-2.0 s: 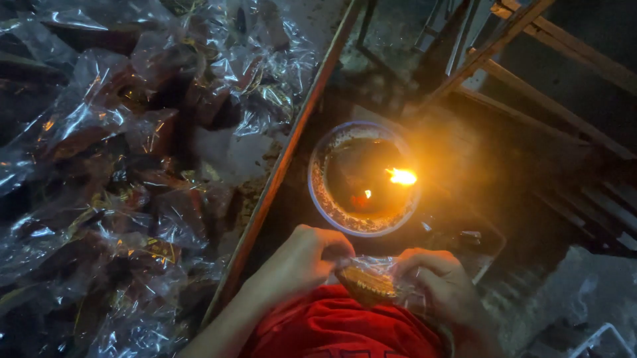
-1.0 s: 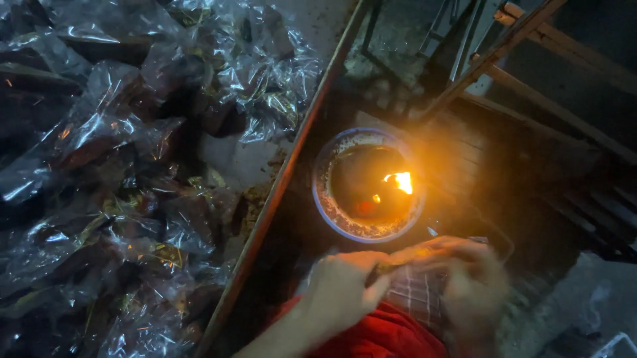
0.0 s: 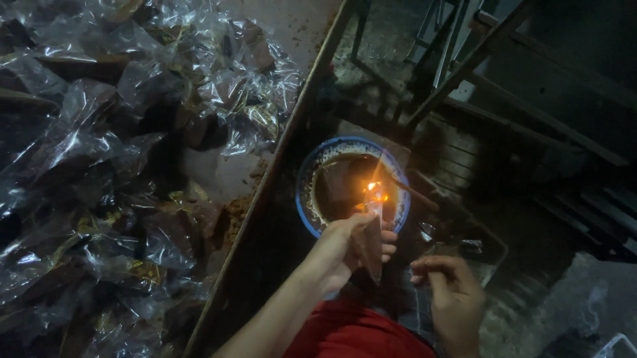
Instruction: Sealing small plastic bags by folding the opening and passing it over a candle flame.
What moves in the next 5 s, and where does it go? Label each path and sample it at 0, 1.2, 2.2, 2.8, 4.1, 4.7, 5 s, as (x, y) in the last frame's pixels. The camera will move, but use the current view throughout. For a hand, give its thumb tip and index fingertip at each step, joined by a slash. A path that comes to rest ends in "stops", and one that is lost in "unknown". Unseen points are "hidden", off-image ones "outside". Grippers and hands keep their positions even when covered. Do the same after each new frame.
clear plastic bag with brown cake slice: (370, 242) (374, 275) hidden hidden hidden hidden hidden
clear plastic bag with brown cake slice: (204, 128) (204, 128) (204, 128) (205, 113) (354, 265) (367, 272) (363, 271)
left hand: (376, 212)/(390, 225) (392, 284)/(382, 277) (300, 180)/(299, 166) (209, 136)/(198, 104) (358, 272)/(355, 235) (355, 277)/(358, 267) (342, 259)/(347, 263)
right hand: (428, 267)/(420, 268) (385, 282)/(398, 282) (446, 265)/(467, 260) (414, 261)/(424, 257) (410, 246)/(404, 232) (400, 255)/(396, 266) (408, 254)/(401, 267)

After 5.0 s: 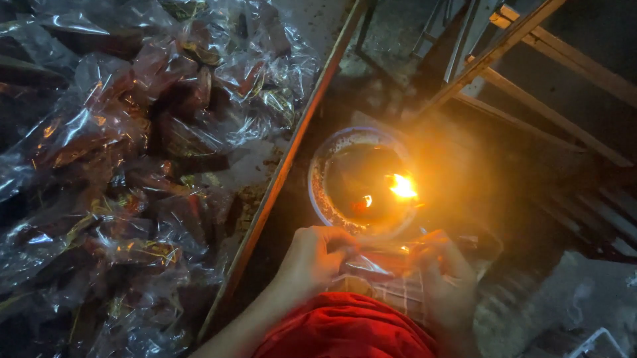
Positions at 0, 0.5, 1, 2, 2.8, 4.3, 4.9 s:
clear plastic bag with brown cake slice: (376, 264) (384, 273) (370, 277) (366, 262) (373, 233) (391, 272) (383, 270)
left hand: (355, 251)/(360, 255) (364, 265)/(372, 263) (356, 257)/(355, 257) (342, 242)/(340, 248) (379, 228)/(385, 244) (407, 286)/(396, 249) (369, 285)/(395, 242)
right hand: (422, 248)/(414, 260) (429, 243)/(417, 257) (402, 287)/(404, 242) (396, 258)/(390, 253) (459, 255)/(466, 256) (400, 276)/(399, 294) (393, 280)/(403, 261)

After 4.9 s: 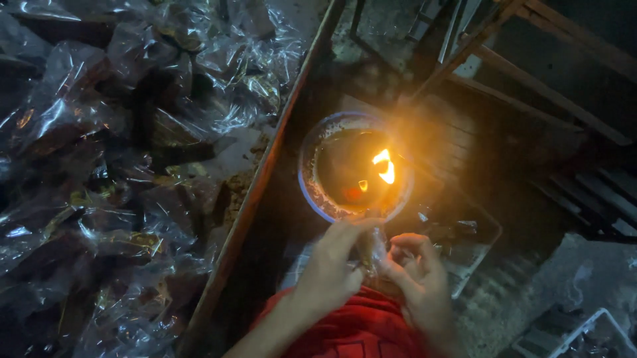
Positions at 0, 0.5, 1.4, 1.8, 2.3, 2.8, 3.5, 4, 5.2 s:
clear plastic bag with brown cake slice: (180, 129) (180, 129) (210, 124) (345, 254) (352, 271) (347, 286) (363, 257) (363, 250) (369, 202)
left hand: (358, 269)/(382, 224) (361, 241)/(373, 212) (208, 110)/(210, 117) (340, 231)/(351, 241) (337, 260)/(351, 259) (357, 273)/(345, 282) (333, 237)/(339, 236) (329, 241)/(337, 239) (379, 198)/(377, 218)
right hand: (383, 263)/(393, 244) (421, 252)/(429, 255) (405, 248)/(414, 244) (370, 248)/(369, 249) (365, 264)/(364, 243) (368, 256)/(363, 256) (409, 255)/(397, 255) (401, 248)/(398, 249) (431, 238)/(425, 234)

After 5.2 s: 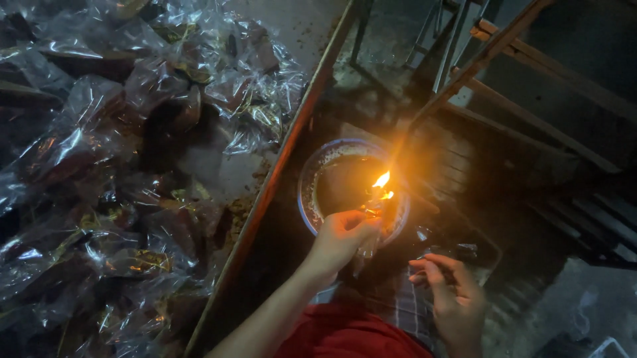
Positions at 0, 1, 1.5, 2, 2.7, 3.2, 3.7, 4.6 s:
clear plastic bag with brown cake slice: (369, 227) (377, 273) (374, 277) hidden hidden hidden hidden hidden
clear plastic bag with brown cake slice: hidden hidden hidden hidden hidden (210, 136) (354, 260) (361, 281)
left hand: (379, 223)/(376, 243) (389, 294)/(384, 254) (362, 287)/(379, 261) (292, 166)/(296, 166) (236, 113)/(203, 99) (234, 157)/(231, 147) (341, 240)/(362, 237) (349, 274)/(347, 279)
right hand: (430, 263)/(424, 259) (392, 284)/(397, 292) (381, 293)/(390, 275) (453, 270)/(471, 270) (406, 269)/(412, 265) (385, 282)/(390, 275) (356, 275)/(368, 246) (380, 288)/(382, 261)

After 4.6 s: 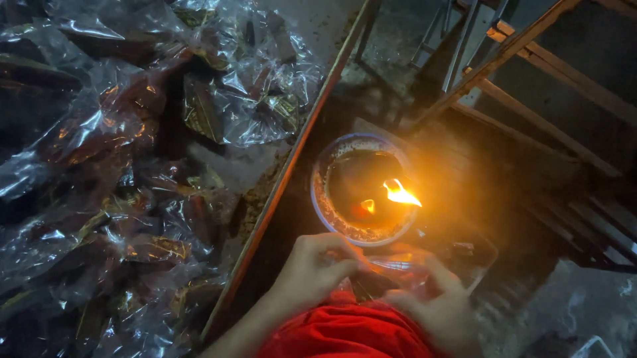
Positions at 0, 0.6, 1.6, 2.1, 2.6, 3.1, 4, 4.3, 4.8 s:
clear plastic bag with brown cake slice: (378, 274) hidden (384, 257) (374, 257) (381, 272) (362, 265) (391, 222) (387, 223) (392, 259)
left hand: (368, 267)/(366, 272) (374, 329)/(396, 293) (361, 258)/(350, 256) (354, 244)/(347, 249) (376, 277)/(382, 248) (382, 272)/(355, 298) (403, 207)/(402, 234) (403, 212)/(401, 231) (409, 258)/(383, 276)
right hand: (396, 282)/(397, 256) (380, 334)/(389, 339) (421, 258)/(445, 251) (402, 267)/(401, 271) (391, 266)/(406, 275) (382, 319)/(375, 271) (421, 271)/(419, 251) (410, 273)/(407, 255) (404, 256)/(401, 252)

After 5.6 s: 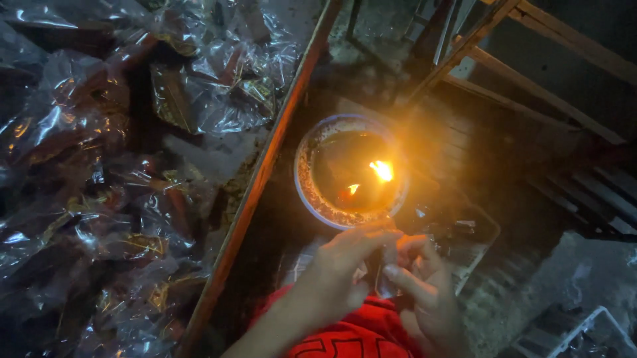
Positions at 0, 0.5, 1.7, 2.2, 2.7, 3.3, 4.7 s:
clear plastic bag with brown cake slice: (383, 264) (426, 276) hidden hidden hidden hidden hidden
clear plastic bag with brown cake slice: hidden hidden (128, 167) (344, 252) (346, 292) (367, 273) (373, 253)
left hand: (377, 272)/(395, 237) (370, 273)/(388, 247) (153, 191)/(116, 146) (351, 257)/(351, 226) (346, 307)/(357, 266) (360, 269)/(356, 270) (351, 255)/(342, 257)
right hand: (387, 269)/(401, 261) (425, 266)/(427, 266) (413, 258)/(417, 252) (359, 264)/(365, 245) (379, 295)/(370, 306) (386, 245)/(383, 248) (418, 250)/(409, 250)

